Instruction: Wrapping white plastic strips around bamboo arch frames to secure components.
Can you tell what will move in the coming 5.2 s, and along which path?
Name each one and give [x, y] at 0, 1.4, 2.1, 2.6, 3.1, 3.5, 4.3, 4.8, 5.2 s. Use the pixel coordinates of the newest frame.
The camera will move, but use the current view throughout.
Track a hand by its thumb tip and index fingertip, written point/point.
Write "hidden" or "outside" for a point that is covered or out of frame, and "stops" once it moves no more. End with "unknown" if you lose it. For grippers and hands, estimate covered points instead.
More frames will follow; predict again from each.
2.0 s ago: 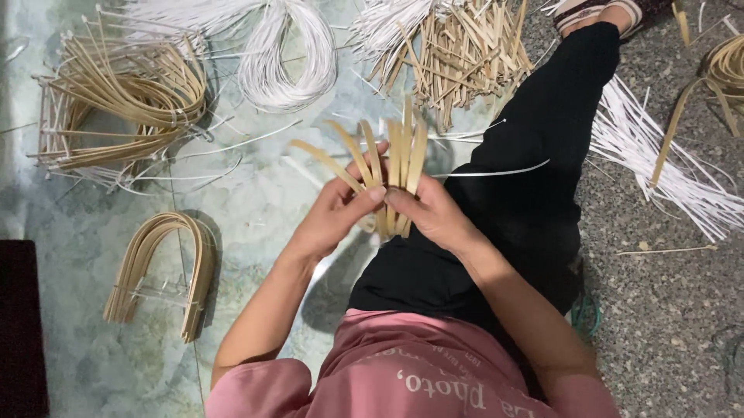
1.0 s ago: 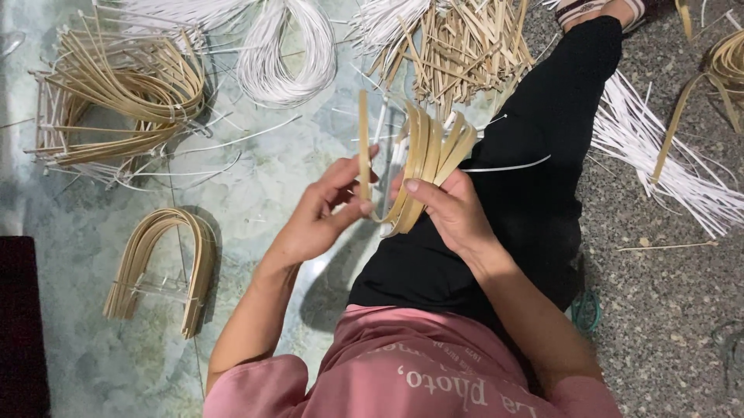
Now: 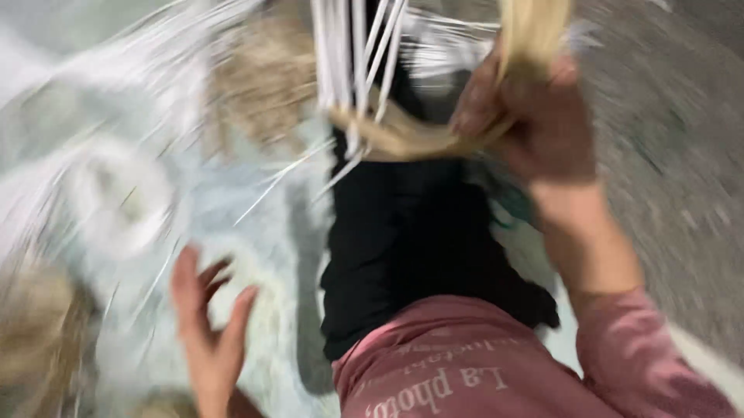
bunch of bamboo arches with white crossbars: [442, 93] [587, 297] stops
thick bundle of bamboo arches: [163, 406] [163, 406] outside outside [120, 404] [242, 291] [251, 362] [31, 396] [189, 305]
thin tied bundle of bamboo arches: hidden hidden hidden [204, 391] outside stops
small clear plastic tie: hidden hidden hidden hidden outside [277, 321] [309, 360] [505, 151] [551, 194]
left hand: [252, 290]/[192, 249] [186, 409]/[133, 417] outside [194, 404]/[175, 401] [151, 338]/[189, 290] [230, 291]/[232, 281] [289, 308]/[275, 307] outside [101, 267]/[130, 285]
right hand: [505, 90]/[488, 79] [418, 218]/[411, 199] [336, 273]/[326, 260] [311, 305]/[298, 299] [278, 322]/[249, 306] [313, 281]/[306, 280] [336, 321]/[340, 324] [542, 124]/[544, 140] [544, 184]/[552, 180]

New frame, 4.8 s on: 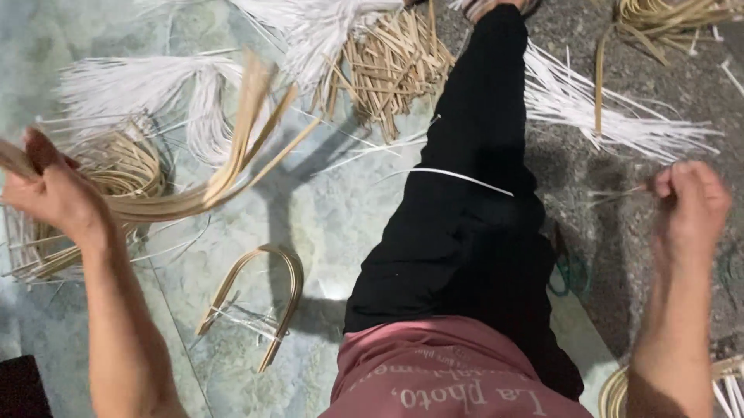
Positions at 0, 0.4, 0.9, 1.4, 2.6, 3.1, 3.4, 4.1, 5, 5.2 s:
thick bundle of bamboo arches: [174, 203] [286, 206] [403, 232] [418, 186] [380, 261] [384, 252] [375, 253] [395, 272] [376, 257] [324, 255]
thin tied bundle of bamboo arches: [253, 296] [253, 296] [253, 296] [243, 278] [204, 351] stops
short white plastic strip: [456, 175] [456, 175] hidden hidden [456, 138] hidden hidden hidden hidden hidden
small clear plastic tie: [622, 193] [640, 267] hidden hidden hidden hidden hidden hidden hidden hidden
left hand: [56, 136]/[66, 166] [213, 154]/[227, 178] [338, 168]/[346, 185] [321, 231]/[307, 214] [409, 176]/[409, 162] [382, 238]/[397, 213] [402, 292]/[394, 276] [350, 262]/[377, 228] [343, 264]/[354, 243] [374, 292]/[373, 234]
right hand: [674, 182]/[669, 199] [634, 255]/[644, 254] [440, 182]/[437, 111] [463, 90]/[449, 112] [405, 253]/[405, 277] [422, 189]/[412, 224] [421, 180]/[416, 204] [501, 183]/[508, 206] [494, 132]/[497, 164] [385, 153]/[398, 182]

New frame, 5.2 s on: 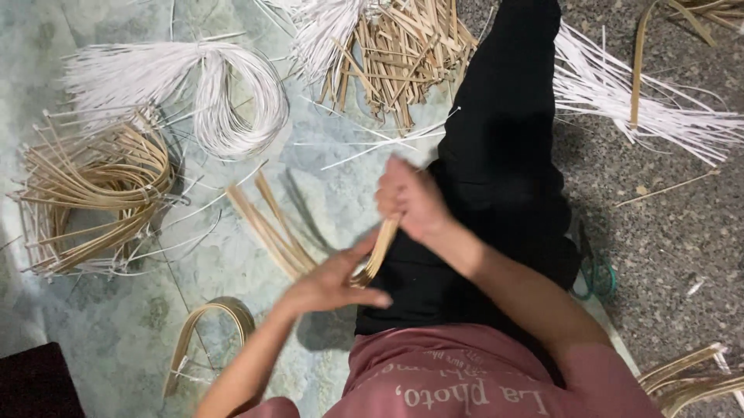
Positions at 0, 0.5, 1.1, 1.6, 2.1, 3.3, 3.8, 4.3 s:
thick bundle of bamboo arches: [331, 261] [298, 251] [289, 219] stops
single curved bamboo strip: hidden hidden hidden hidden [265, 168] [272, 139] [331, 150] [352, 124]
short flat bamboo stick: hidden hidden hidden hidden [382, 91] [335, 94] [409, 97] [445, 112]
left hand: [382, 300]/[382, 238] [373, 219]/[367, 200] [383, 168]/[381, 158] [365, 134]/[362, 121] [379, 115]/[380, 91] [338, 99]/[334, 91] [390, 141]/[390, 120] [393, 128]/[395, 115]
right hand: [396, 157]/[410, 188] [438, 134]/[420, 132] [438, 139]/[421, 138] [437, 140]/[419, 138] [430, 137]/[413, 134] [420, 134]/[405, 134] [395, 160]/[396, 125] [455, 129]/[458, 125]

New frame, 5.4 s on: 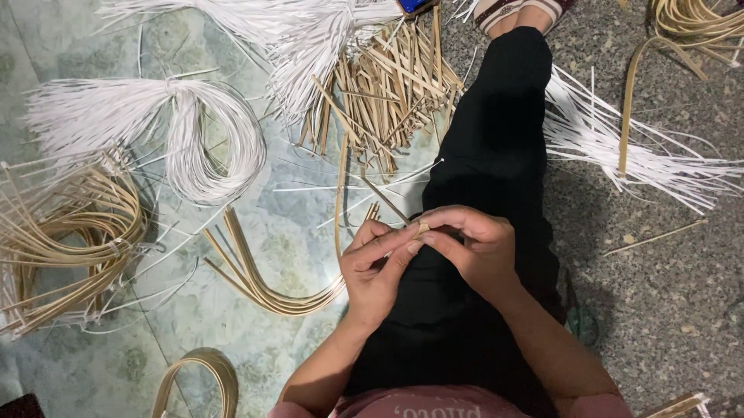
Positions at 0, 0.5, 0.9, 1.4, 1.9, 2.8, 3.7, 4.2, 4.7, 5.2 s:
single curved bamboo strip: [339, 238] [322, 258] [275, 274] [169, 245] [233, 200] [176, 324] [177, 292] [176, 288] [178, 267] [313, 232]
short flat bamboo stick: [389, 203] [378, 219] [415, 252] hidden hidden [287, 248] [243, 258] [257, 254] [277, 259] [397, 267]
long white plastic strip: hidden hidden hidden hidden hidden hidden hidden [317, 170] [414, 129] [415, 140]
looped bundle of white plastic strips: [169, 118] [169, 118] [169, 118] [168, 117] [217, 109] [210, 128] stops
thin curved white plastic strand: hidden hidden hidden hidden hidden [329, 199] [409, 182] stops
left hand: [419, 247]/[413, 224] [418, 253]/[409, 231] [396, 259]/[396, 251] [255, 164]/[251, 165] [333, 123]/[331, 121] [287, 254]/[285, 246] [251, 260]/[243, 248] [264, 258]/[256, 242] [287, 264]/[280, 245] [394, 264]/[400, 246]
right hand: [423, 235]/[424, 222] [431, 248]/[432, 237] [421, 247]/[419, 236] [437, 229]/[430, 206] [438, 225]/[430, 208] [339, 177]/[337, 160] [325, 173]/[310, 158] [322, 179]/[323, 177] [494, 143]/[481, 139] [437, 250]/[433, 240]

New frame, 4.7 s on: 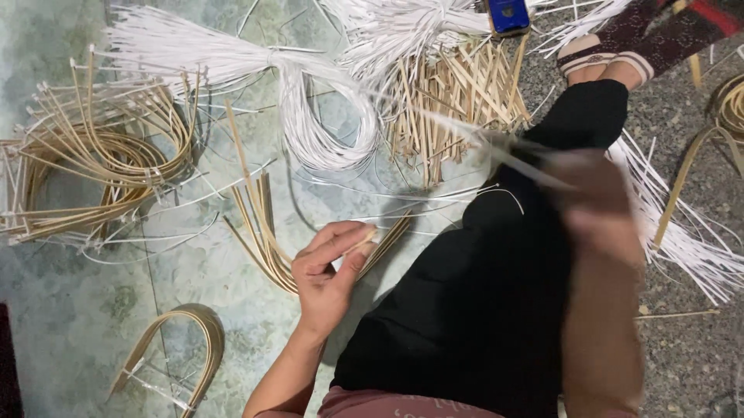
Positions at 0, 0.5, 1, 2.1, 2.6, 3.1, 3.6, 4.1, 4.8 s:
single curved bamboo strip: [262, 221] [422, 228] [343, 218] [397, 226] [406, 229] [379, 241] [365, 238] [353, 237] [344, 239]
short flat bamboo stick: [360, 242] [499, 288] hidden [460, 256] [467, 262] [456, 261] [456, 271] [434, 263] [463, 271]
long white plastic strip: [500, 151] [542, 167] [500, 270] [536, 337] [528, 273] [516, 270] [503, 246] [468, 259] [469, 273]
long white plastic strip: hidden hidden [697, 408] outside stops
left hand: [367, 250]/[369, 229] [496, 285]/[509, 268] [424, 222]/[431, 206] [464, 269]/[471, 248] [469, 275]/[476, 255] [469, 272]/[476, 251] [466, 278]/[475, 266] [455, 274]/[453, 268] [462, 276]/[477, 269]
right hand: [581, 189]/[567, 182] [514, 279]/[509, 268] [695, 382]/[698, 379] [512, 266]/[510, 260] [492, 265]/[496, 258] [492, 267]/[494, 258] [481, 255]/[484, 248] [478, 261]/[487, 253] [470, 284]/[476, 284]

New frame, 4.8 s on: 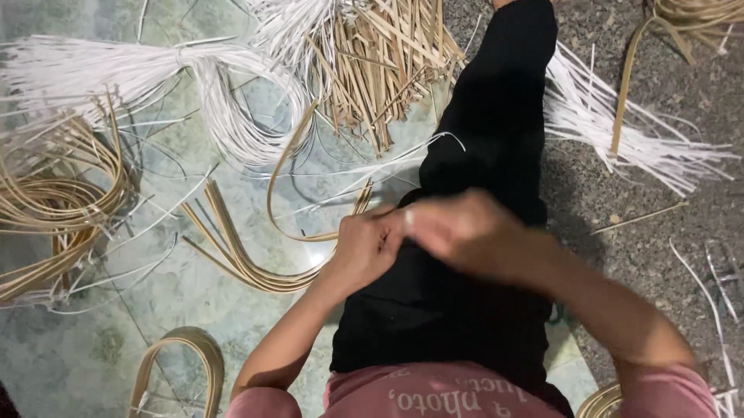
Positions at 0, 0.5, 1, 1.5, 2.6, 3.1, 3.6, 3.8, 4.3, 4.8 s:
single curved bamboo strip: [273, 221] [248, 227] [223, 233] [232, 222] [457, 151] [469, 94] [460, 93] [467, 96] [458, 111] [464, 99]
short flat bamboo stick: [397, 220] [418, 220] [409, 217] hidden [513, 293] [339, 9] [430, 114] [465, 103] [501, 101] [525, 189]
long white plastic strip: [409, 221] [425, 250] [419, 253] [485, 316] [511, 280] [579, 220] [490, 191] [441, 161] [439, 203] [431, 191]
left hand: [403, 225]/[415, 214] [409, 233]/[418, 217] [403, 234]/[409, 214] [421, 261]/[420, 237] [431, 281]/[456, 263] [318, 114]/[322, 106] [390, 174]/[392, 157] [403, 186]/[410, 166] [419, 200]/[426, 176] [427, 202]/[427, 184]
right hand: [412, 231]/[419, 229] [431, 278]/[419, 273] [425, 278]/[417, 285] [439, 262]/[444, 272] [579, 286]/[560, 279] outside [592, 198]/[599, 174] [453, 182]/[454, 145] [470, 224]/[462, 204] [439, 161]/[447, 148]

